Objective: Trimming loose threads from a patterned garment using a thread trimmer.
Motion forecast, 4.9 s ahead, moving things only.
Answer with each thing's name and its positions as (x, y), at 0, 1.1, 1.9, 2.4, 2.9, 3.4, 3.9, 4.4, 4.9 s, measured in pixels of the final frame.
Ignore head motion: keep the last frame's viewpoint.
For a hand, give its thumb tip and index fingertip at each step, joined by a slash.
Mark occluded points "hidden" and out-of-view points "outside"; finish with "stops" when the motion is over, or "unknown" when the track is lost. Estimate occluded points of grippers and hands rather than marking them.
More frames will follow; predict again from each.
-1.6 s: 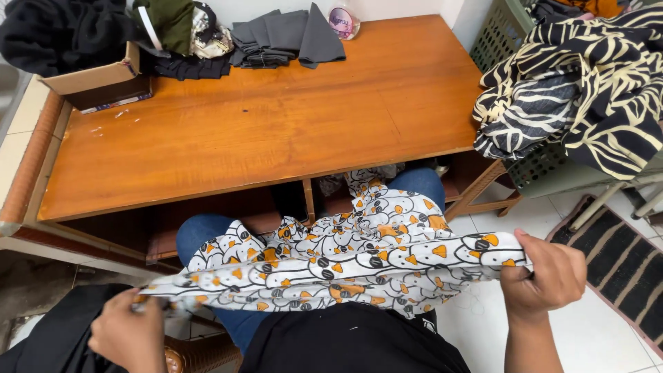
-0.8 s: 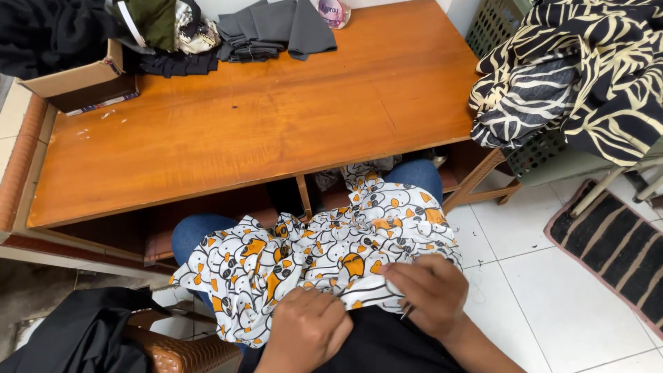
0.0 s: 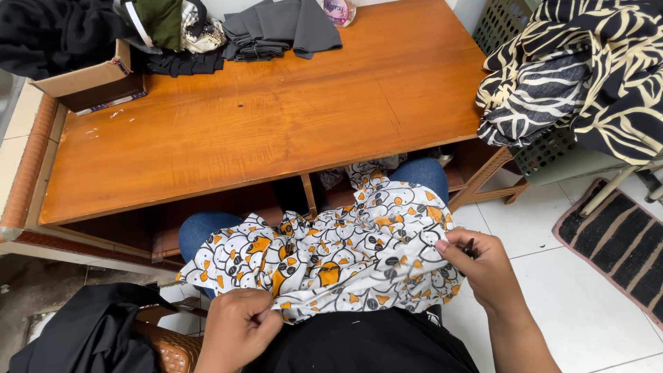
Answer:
white duck-print garment: (331, 254) (323, 255) (322, 256) (321, 256) stops
black thread trimmer: (468, 249) (415, 279) (406, 276) (408, 271) (405, 301) (376, 291) (376, 289) (375, 291) (382, 290)
left hand: (268, 314)/(250, 325) (370, 289)/(367, 305) (378, 297)/(373, 308) (368, 293)/(369, 299) (360, 289)/(366, 288) (367, 297)/(366, 302) stops
right hand: (440, 243)/(437, 251) (384, 279)/(383, 287) (375, 279)/(374, 285) (390, 267)/(381, 263) (389, 306)/(393, 282) (374, 301)/(376, 284) (376, 299)/(379, 286) (374, 300)/(377, 287) (381, 295)/(383, 287)

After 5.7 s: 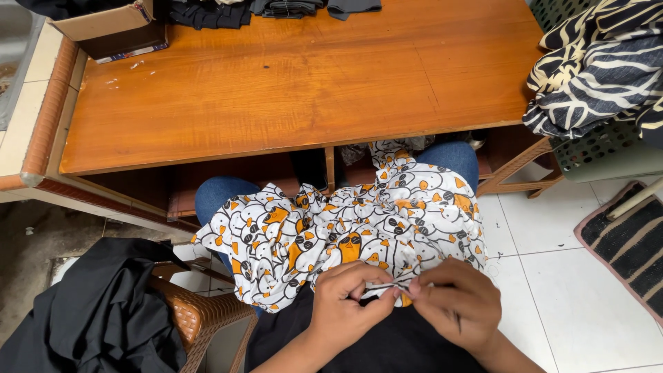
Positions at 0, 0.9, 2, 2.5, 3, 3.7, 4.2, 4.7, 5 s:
black thread trimmer: (457, 320) (445, 316) (438, 290) stops
right hand: (410, 292)/(412, 289) (396, 302)/(408, 286) (407, 286)/(408, 288) (406, 287)/(405, 287) (406, 287)/(406, 289) (406, 286)/(406, 290) (405, 285)/(406, 288) (431, 295)/(401, 270) (403, 285)/(401, 281)

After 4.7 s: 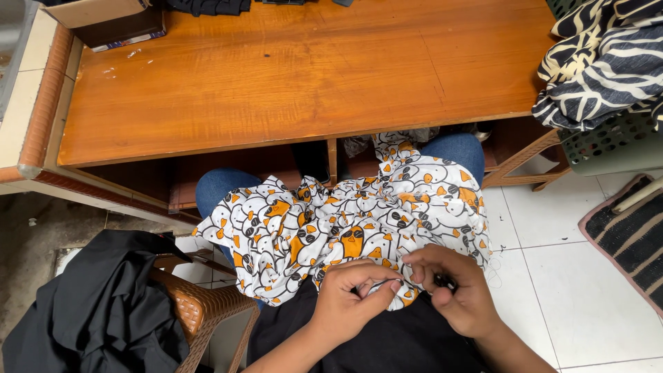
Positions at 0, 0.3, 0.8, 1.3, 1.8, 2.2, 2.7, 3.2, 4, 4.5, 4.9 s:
black thread trimmer: (443, 281) (444, 282) (452, 269) (444, 278) (433, 274) (437, 266) (437, 271) (417, 250) (411, 270) (407, 285) (406, 239)
left hand: (398, 283)/(402, 281) (398, 284)/(404, 283) (392, 278)/(399, 278) (386, 269)/(391, 269) (391, 273)/(391, 273) (396, 284)/(397, 289) (394, 279)/(401, 277) (310, 256)/(316, 249) (233, 225)/(227, 215) (372, 290)/(364, 296) (361, 306)/(383, 292)
right hand: (435, 293)/(404, 266) (405, 281)/(404, 277) (438, 266)/(425, 256) (413, 269)/(411, 269) (405, 267)/(406, 271) (417, 258)/(405, 256) (414, 261)/(401, 273) (391, 247)/(386, 219) (403, 255)/(397, 256) (375, 291)/(377, 273) (388, 240)/(385, 233)

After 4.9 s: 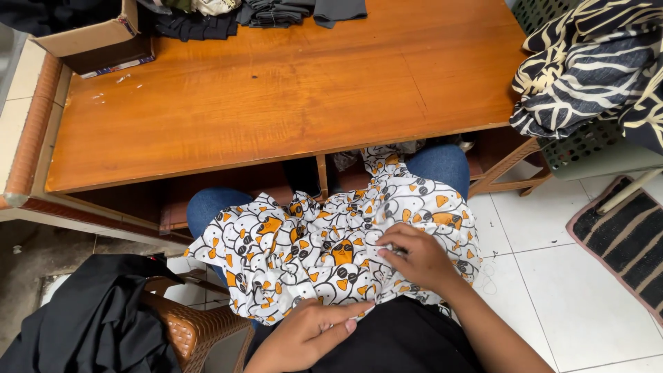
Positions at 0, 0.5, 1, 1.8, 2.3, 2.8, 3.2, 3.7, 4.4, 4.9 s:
black thread trimmer: (397, 251) (400, 226) (413, 219) (402, 247) (380, 282) (394, 322) (398, 313) (408, 268) (418, 271) (409, 284)
left hand: (354, 322)/(376, 305) (333, 339)/(344, 308) (299, 308)/(277, 330) (369, 285)/(372, 291) (349, 278)/(358, 276) (350, 271)/(362, 274) (363, 285)/(355, 274) (361, 291)/(363, 279) (353, 283)/(365, 272) (344, 278)/(350, 256)
right hand: (379, 253)/(376, 246) (386, 226)/(382, 221) (391, 223)/(385, 223) (376, 242)/(371, 243) (362, 282)/(366, 277) (354, 306)/(356, 304) (366, 306)/(370, 308) (385, 260)/(384, 271) (390, 265)/(387, 253) (370, 286)/(376, 271)

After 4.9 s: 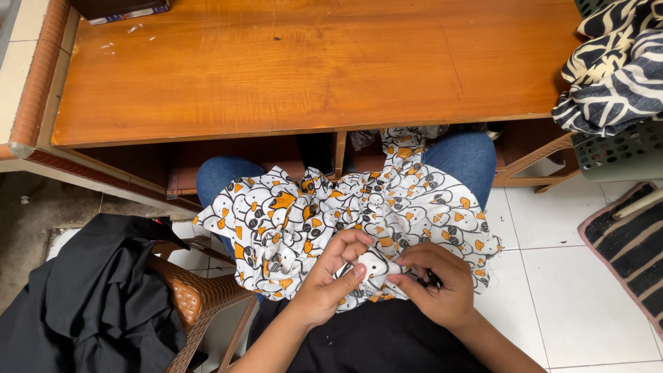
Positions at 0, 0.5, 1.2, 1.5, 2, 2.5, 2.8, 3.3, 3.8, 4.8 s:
black thread trimmer: (432, 279) (443, 267) (444, 280) (445, 291) (423, 328) (420, 317) (436, 290) (435, 282) (435, 282) (413, 275)
left hand: (364, 266)/(371, 243) (361, 272)/(364, 243) (369, 274)/(381, 260) (352, 279)/(355, 300) (371, 266)/(379, 269) (371, 266)/(381, 263) (381, 278)/(385, 278) (390, 288)/(378, 296) (387, 284)/(374, 287) (375, 275)/(378, 238)
right hand: (389, 275)/(398, 261) (416, 254)/(422, 253) (409, 260)/(412, 258) (410, 275)/(410, 276) (397, 300)/(387, 293) (391, 282)/(386, 282) (405, 275)/(405, 262) (395, 270)/(398, 265) (403, 273)/(403, 273) (408, 287)/(407, 254)

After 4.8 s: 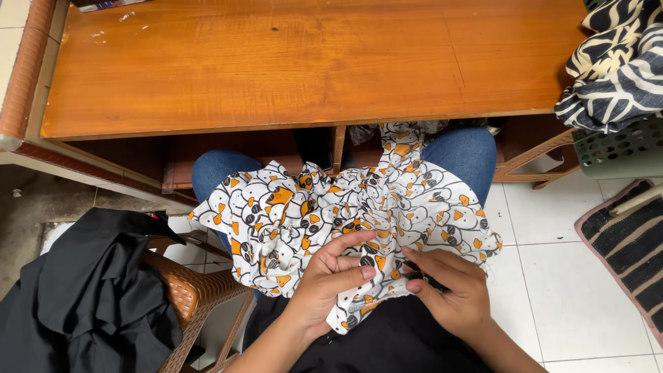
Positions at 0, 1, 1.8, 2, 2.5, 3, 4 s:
black thread trimmer: (413, 274) (404, 276) (410, 278) (404, 279) (401, 277) (412, 273) (454, 241)
left hand: (375, 273)/(378, 236) (383, 288)/(382, 238) (382, 285)/(383, 238) (382, 285)/(382, 237) (383, 286)/(383, 238) (384, 286)/(383, 236) (383, 312)/(365, 215)
right hand: (408, 285)/(408, 252) (400, 283)/(404, 267) (400, 284)/(409, 266) (398, 287)/(405, 267) (396, 282)/(402, 266) (406, 280)/(412, 260) (424, 240)/(446, 247)

